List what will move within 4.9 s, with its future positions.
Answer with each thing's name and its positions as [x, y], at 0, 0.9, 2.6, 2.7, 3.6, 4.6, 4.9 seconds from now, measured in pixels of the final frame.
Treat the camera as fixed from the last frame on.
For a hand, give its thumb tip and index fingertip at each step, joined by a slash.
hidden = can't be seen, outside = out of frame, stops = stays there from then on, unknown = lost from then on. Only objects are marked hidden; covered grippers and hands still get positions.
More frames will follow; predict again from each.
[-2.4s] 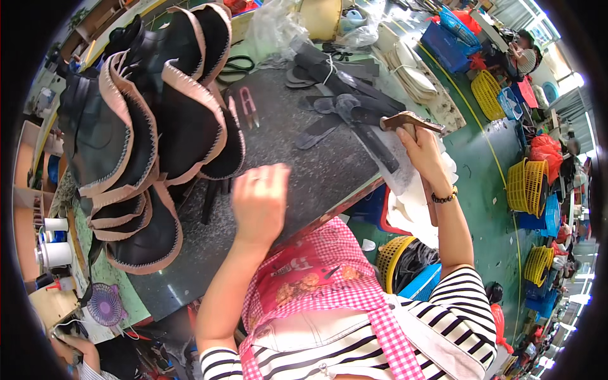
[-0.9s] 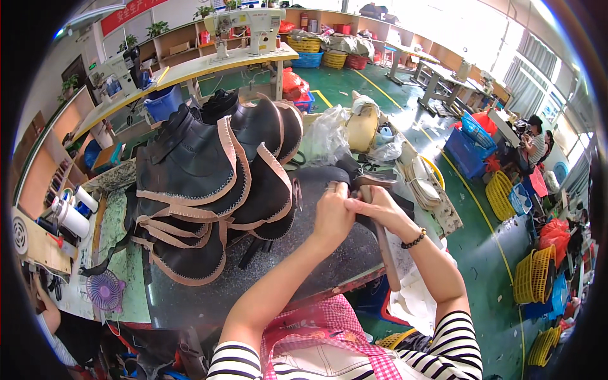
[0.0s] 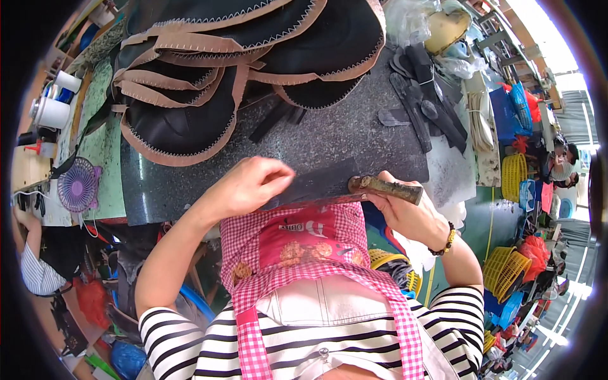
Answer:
hammer with wooden handle: [384, 188] [389, 167] [328, 196] [329, 189] [364, 182] [345, 169] [339, 174]
black leather strip: [312, 184] [345, 170] [293, 190] [289, 191] [295, 191] [305, 189] [308, 190]
left hand: [292, 185]/[290, 176] [329, 180]/[335, 163] [276, 202]/[283, 190] [275, 203]/[281, 191] [301, 185]/[302, 178] [295, 192]/[298, 181] [295, 193]/[297, 180]
right hand: [369, 197]/[371, 189] [378, 176]/[379, 166] [324, 200]/[310, 185] [323, 200]/[306, 184] [353, 195]/[347, 183] [332, 186]/[331, 173] [329, 183]/[329, 171]

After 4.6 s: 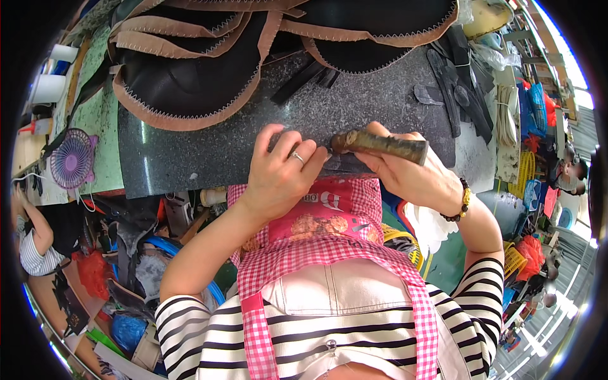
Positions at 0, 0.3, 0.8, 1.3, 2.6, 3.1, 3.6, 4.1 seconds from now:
hammer with wooden handle: [378, 145] [372, 150] [372, 145] [372, 152] [371, 148] [370, 153] stops
black leather strip: [330, 161] [332, 163] [334, 164] [336, 166] [333, 171] [328, 172] stops

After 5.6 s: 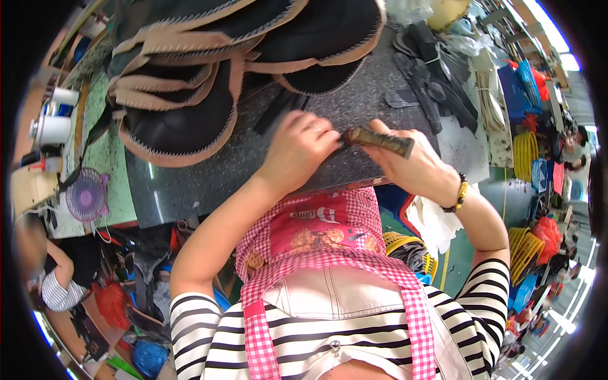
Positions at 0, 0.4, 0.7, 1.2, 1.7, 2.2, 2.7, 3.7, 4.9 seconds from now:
hammer with wooden handle: [377, 141] [371, 137] [365, 148] [349, 159] [330, 180] [346, 152] [335, 159] [433, 121] [396, 164]
black leather strip: [336, 148] [339, 149] [333, 155] [314, 167] [297, 175] [313, 166] [301, 177] [310, 104] [308, 104]
black leather strip: [421, 93] [421, 93] [421, 93] [421, 93] [421, 93] [421, 93] [421, 93] [421, 93] [336, 163]
left hand: [330, 148]/[333, 135] [327, 159]/[332, 146] [321, 165]/[325, 153] [301, 180]/[307, 166] [290, 192]/[293, 182] [298, 185]/[304, 170] [290, 202]/[295, 183] [313, 123]/[306, 121] [323, 164]/[325, 148]
right hand: [366, 150]/[370, 138] [363, 146]/[361, 138] [356, 152]/[352, 142] [341, 164]/[340, 155] [325, 177]/[311, 165] [337, 166]/[330, 155] [325, 176]/[313, 165] [418, 129]/[416, 119] [384, 176]/[380, 166]

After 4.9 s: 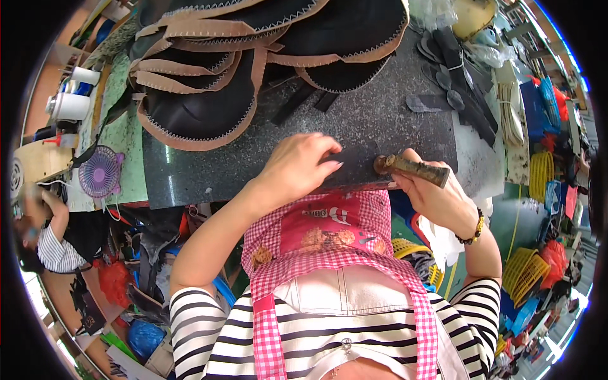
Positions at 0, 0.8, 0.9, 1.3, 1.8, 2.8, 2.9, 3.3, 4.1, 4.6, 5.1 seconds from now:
hammer with wooden handle: [410, 168] [406, 156] [408, 153] [410, 144] [389, 151] [391, 157] [398, 144] [375, 171] [391, 171] [377, 181] [383, 158]
black leather strip: [350, 163] [365, 163] [366, 163] [359, 161] [340, 172] [346, 164] [348, 164] [339, 169] [334, 176] [333, 172] [342, 176]
left hand: [336, 164]/[339, 147] [347, 170]/[361, 151] [347, 169]/[360, 150] [340, 170]/[351, 157] [325, 178]/[333, 165] [336, 172]/[340, 163] [334, 176]/[337, 166] [325, 182]/[329, 169] [334, 166]/[334, 160] [329, 173]/[332, 160] [327, 179]/[331, 165]
right hand: [396, 180]/[393, 169] [395, 163]/[393, 153] [396, 162]/[392, 154] [391, 160]/[388, 151] [377, 167]/[370, 155] [381, 164]/[381, 156] [382, 160]/[385, 150] [365, 176]/[362, 164] [379, 186]/[370, 172] [368, 189]/[369, 178] [368, 176]/[367, 168]

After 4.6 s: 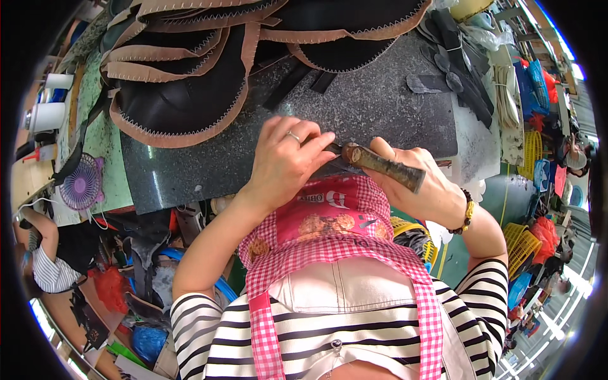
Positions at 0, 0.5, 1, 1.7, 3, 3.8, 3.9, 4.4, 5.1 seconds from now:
hammer with wooden handle: [382, 165] [387, 141] [378, 150] [378, 151] [380, 138] [375, 140] [377, 137] [388, 134] [382, 139]
black leather strip: [334, 157] [343, 161] [342, 163] [343, 166] [339, 169] [340, 173] [339, 172] [332, 171] [348, 156]
left hand: [329, 157]/[332, 143] [327, 164]/[331, 149] [326, 160]/[328, 146] [322, 155]/[327, 144] [323, 161]/[329, 150] [330, 166]/[330, 153] [331, 166]/[332, 155] [337, 148]/[341, 137] [341, 158]/[342, 143]
right hand: [372, 173]/[373, 162] [372, 160]/[370, 151] [366, 158]/[365, 146] [367, 156]/[367, 144] [364, 156]/[360, 143] [364, 154]/[356, 141] [363, 153]/[358, 140] [376, 149]/[379, 136] [373, 147]/[362, 136]

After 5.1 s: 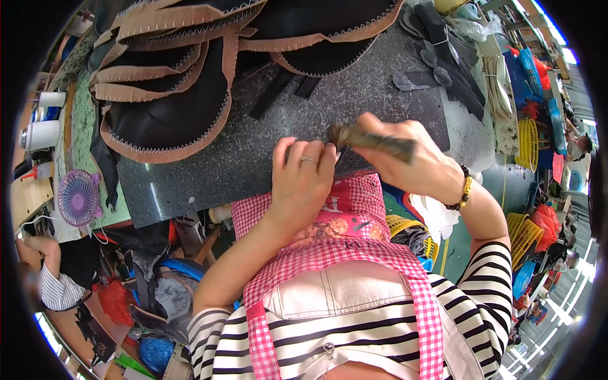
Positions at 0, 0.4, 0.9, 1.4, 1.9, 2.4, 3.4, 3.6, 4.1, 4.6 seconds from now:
hammer with wooden handle: [371, 141] [375, 130] [386, 123] [372, 128] [360, 140] [345, 156] [352, 143] [338, 167] [418, 111] [482, 94]
black leather strip: [337, 160] [336, 160] [345, 136] [337, 142] [324, 152] [313, 160] [326, 153] [329, 147] [354, 89] [333, 56]
black leather strip: [415, 80] [415, 80] [415, 80] [415, 80] [415, 80] [415, 80] [415, 80] [415, 80] [415, 80] [440, 73]
left hand: [331, 162]/[330, 147] [330, 155]/[331, 146] [333, 139]/[337, 130] [321, 152]/[327, 138] [303, 171]/[311, 156] [292, 187]/[298, 173] [303, 177]/[306, 163] [301, 185]/[307, 170] [329, 125]/[329, 114] [431, 88]/[429, 71]
right hand: [361, 149]/[350, 139] [365, 142]/[358, 128] [378, 131]/[375, 117] [362, 138]/[354, 123] [348, 155]/[337, 141] [333, 169]/[332, 154] [343, 160]/[330, 145] [335, 167]/[320, 151] [399, 121]/[395, 104] [470, 90]/[468, 94]

